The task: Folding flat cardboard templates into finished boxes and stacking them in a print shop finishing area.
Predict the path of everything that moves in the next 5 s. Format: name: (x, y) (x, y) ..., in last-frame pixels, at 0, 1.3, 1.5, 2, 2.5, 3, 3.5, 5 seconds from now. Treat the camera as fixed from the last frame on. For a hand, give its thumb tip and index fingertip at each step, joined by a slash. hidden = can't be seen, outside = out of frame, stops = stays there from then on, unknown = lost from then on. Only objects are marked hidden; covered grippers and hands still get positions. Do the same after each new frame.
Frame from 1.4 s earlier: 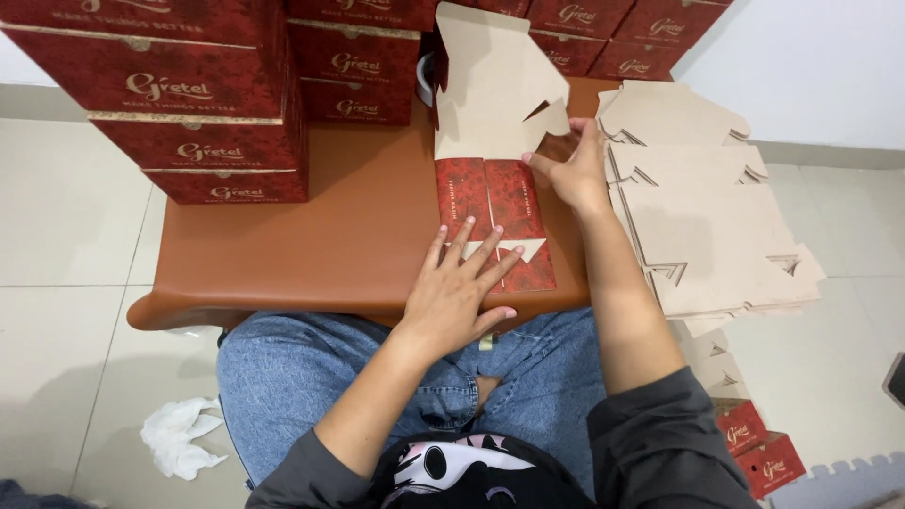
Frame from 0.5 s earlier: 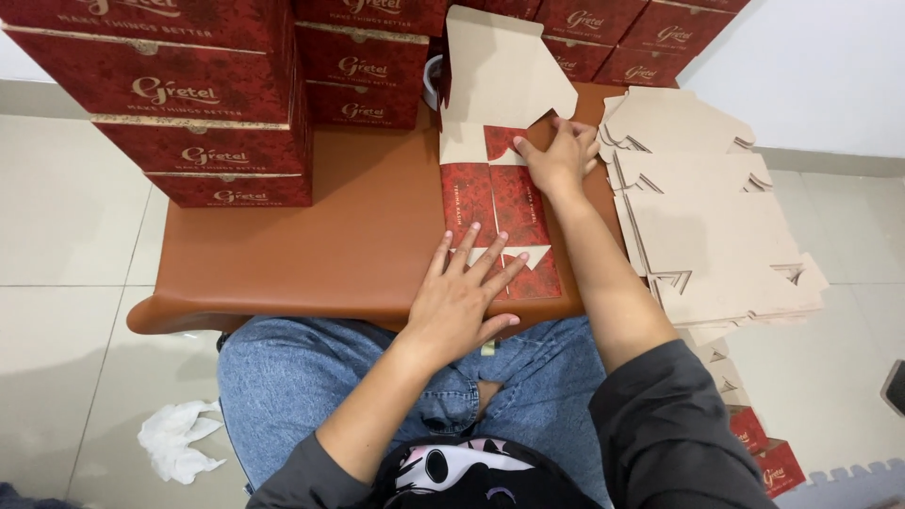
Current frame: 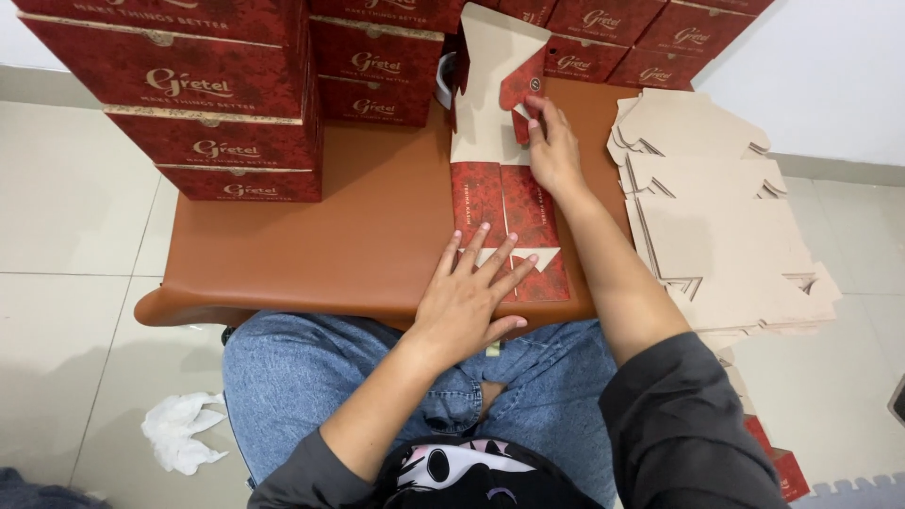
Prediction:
red Gretel cardboard box with tan patterned lid: (502, 163) (485, 267) (488, 263) (469, 248) (483, 249) (484, 244) (477, 244) (503, 217)
left hand: (522, 322)/(532, 260) (383, 254)/(391, 219) (386, 254)/(395, 226) (352, 280)/(348, 235) (539, 287)/(540, 274) (539, 288)/(540, 290) (547, 313)/(553, 311) (499, 323)/(512, 288)
right hand: (534, 126)/(525, 98) (473, 185)/(425, 170) (438, 177)/(400, 160) (653, 244)/(629, 217) (622, 328)/(619, 321) (594, 305)/(592, 303) (644, 282)/(597, 262) (521, 354)/(524, 338)

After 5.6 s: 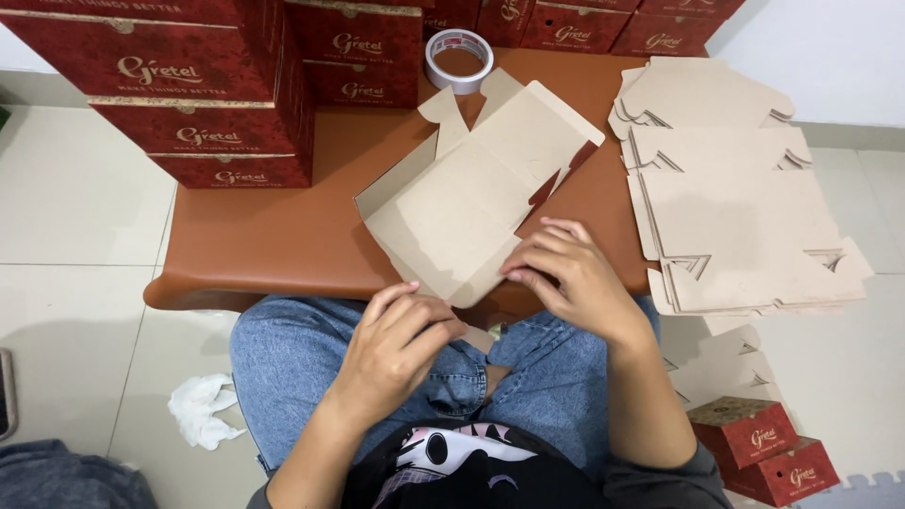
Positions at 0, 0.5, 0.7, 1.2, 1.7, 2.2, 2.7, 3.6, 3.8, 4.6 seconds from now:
red Gretel cardboard box with tan patterned lid: (474, 198) (472, 188) (473, 188) (475, 180) (483, 183) (476, 179) (478, 181) (462, 176) (479, 198) (520, 204)
left hand: (450, 333)/(459, 328) (449, 292)/(452, 290) (445, 291)/(446, 289) (440, 266)/(446, 263) (445, 265)/(455, 246) (441, 263)/(451, 244) (438, 259)/(449, 243) (496, 296)/(496, 253) (445, 290)/(471, 259) (491, 261)/(480, 251)
right hand: (510, 279)/(506, 273) (504, 264)/(502, 267) (505, 252)/(500, 254) (485, 249)/(478, 250) (579, 218)/(576, 193) (522, 225)/(528, 220) (532, 230)/(533, 227) (525, 240)/(502, 240) (606, 227)/(559, 190) (544, 297)/(541, 287)

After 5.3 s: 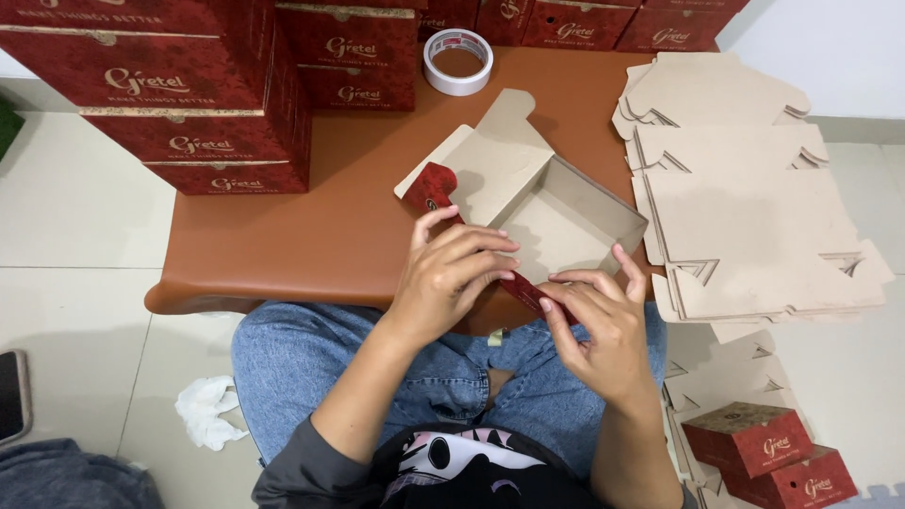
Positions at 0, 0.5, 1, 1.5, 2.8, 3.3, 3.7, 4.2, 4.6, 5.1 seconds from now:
red Gretel cardboard box with tan patterned lid: (530, 209) (526, 209) (526, 207) (528, 210) (507, 210) (501, 199) (517, 184) (523, 232) (532, 230) (535, 231)
left hand: (513, 270)/(512, 269) (496, 256)/(493, 252) (502, 263)/(506, 259) (493, 258)/(500, 256) (449, 260)/(451, 223) (377, 86)/(408, 100) (456, 128)/(445, 73) (493, 242)/(452, 142) (479, 244)/(459, 164) (463, 250)/(455, 167)
right hand: (545, 295)/(539, 289) (548, 292)/(534, 268) (541, 293)/(526, 268) (536, 296)/(521, 271) (614, 284)/(595, 250) (620, 80)/(579, 95) (607, 117)/(598, 94) (550, 230)/(605, 139) (567, 240)/(579, 181) (565, 246)/(583, 184)

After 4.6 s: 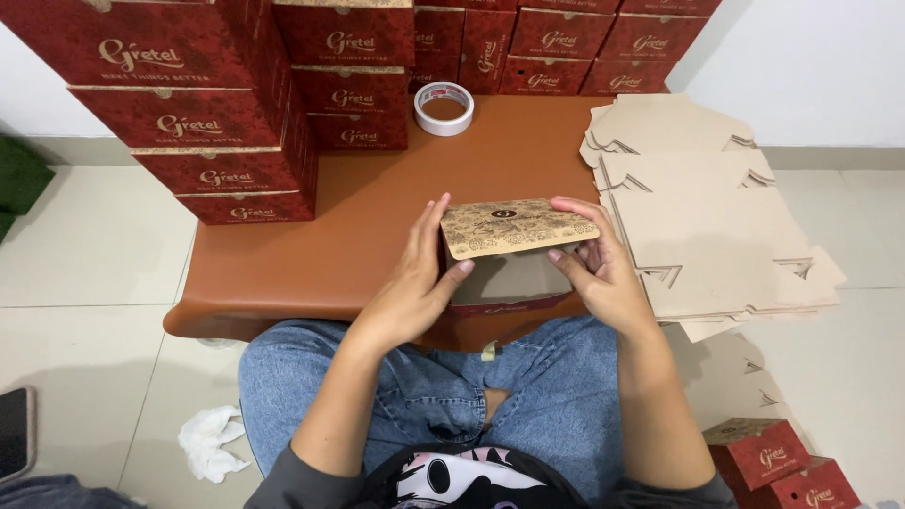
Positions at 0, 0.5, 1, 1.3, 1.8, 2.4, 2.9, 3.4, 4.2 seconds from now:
red Gretel cardboard box with tan patterned lid: (515, 247) (517, 249) (512, 252) (513, 253) (509, 246) (506, 248) (505, 249) (482, 213) outside
left hand: (467, 260)/(448, 192) (454, 267)/(444, 195) (456, 252)/(446, 196) (466, 292)/(457, 208) (470, 286)/(485, 254) (472, 292)/(477, 279) (470, 290)/(474, 281) (430, 270)/(406, 225) (397, 80)/outside
right hand: (547, 257)/(553, 204) (545, 261)/(557, 207) (545, 271)/(557, 214) (553, 291)/(564, 222) (552, 284)/(546, 258) (556, 283)/(544, 267) (542, 291)/(541, 269) (524, 284)/(548, 238) outside

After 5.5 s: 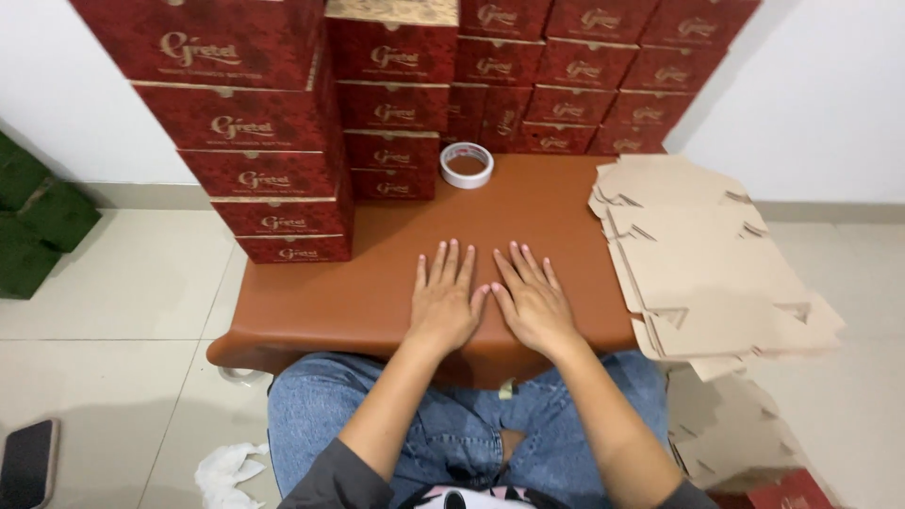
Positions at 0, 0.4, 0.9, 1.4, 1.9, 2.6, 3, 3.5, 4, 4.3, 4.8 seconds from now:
flat die-cut cardboard box template: (700, 257) (700, 257) (700, 257) (700, 257) (710, 258) (706, 257) (697, 265) (698, 251) (515, 281) (521, 296) (518, 256)
left hand: (487, 290)/(471, 251) (492, 298)/(480, 260) (507, 314)/(509, 286) (644, 336)/(657, 298) (645, 342)/(639, 317) (638, 355)/(638, 326) (639, 354)/(663, 318) (623, 362)/(638, 329) (455, 392)/(464, 332) (467, 381)/(481, 378) (452, 366)/(466, 321)
right hand: (495, 289)/(496, 255) (501, 297)/(502, 261) (615, 351)/(615, 308) (676, 358)/(669, 329) (663, 369)/(667, 331) (708, 351)/(698, 330) (728, 354)/(739, 345) (722, 303)/(727, 313) (451, 379)/(458, 355) (557, 390)/(530, 360) (539, 342)/(513, 322)

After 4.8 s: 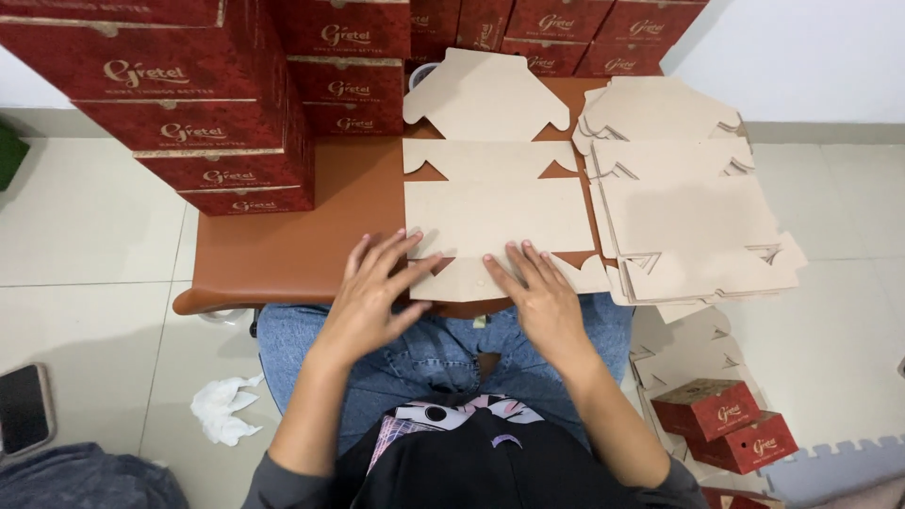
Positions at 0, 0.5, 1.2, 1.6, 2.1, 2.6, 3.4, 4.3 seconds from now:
flat die-cut cardboard box template: (495, 187) (496, 175) (499, 184) (495, 190) (478, 266) (476, 240) (477, 245) (491, 253)
left hand: (424, 306)/(438, 262) (435, 229)/(429, 219) (418, 239)/(436, 218) (449, 285)/(435, 222) (398, 309)/(415, 302) (406, 244)/(377, 218) (400, 238)/(398, 205) (384, 256)/(412, 223)
right hand: (513, 280)/(487, 259) (514, 251)/(518, 209) (404, 296)/(428, 235) (507, 304)/(523, 237) (595, 308)/(582, 290) (556, 236)/(566, 192) (503, 236)/(514, 192) (563, 231)/(559, 228)

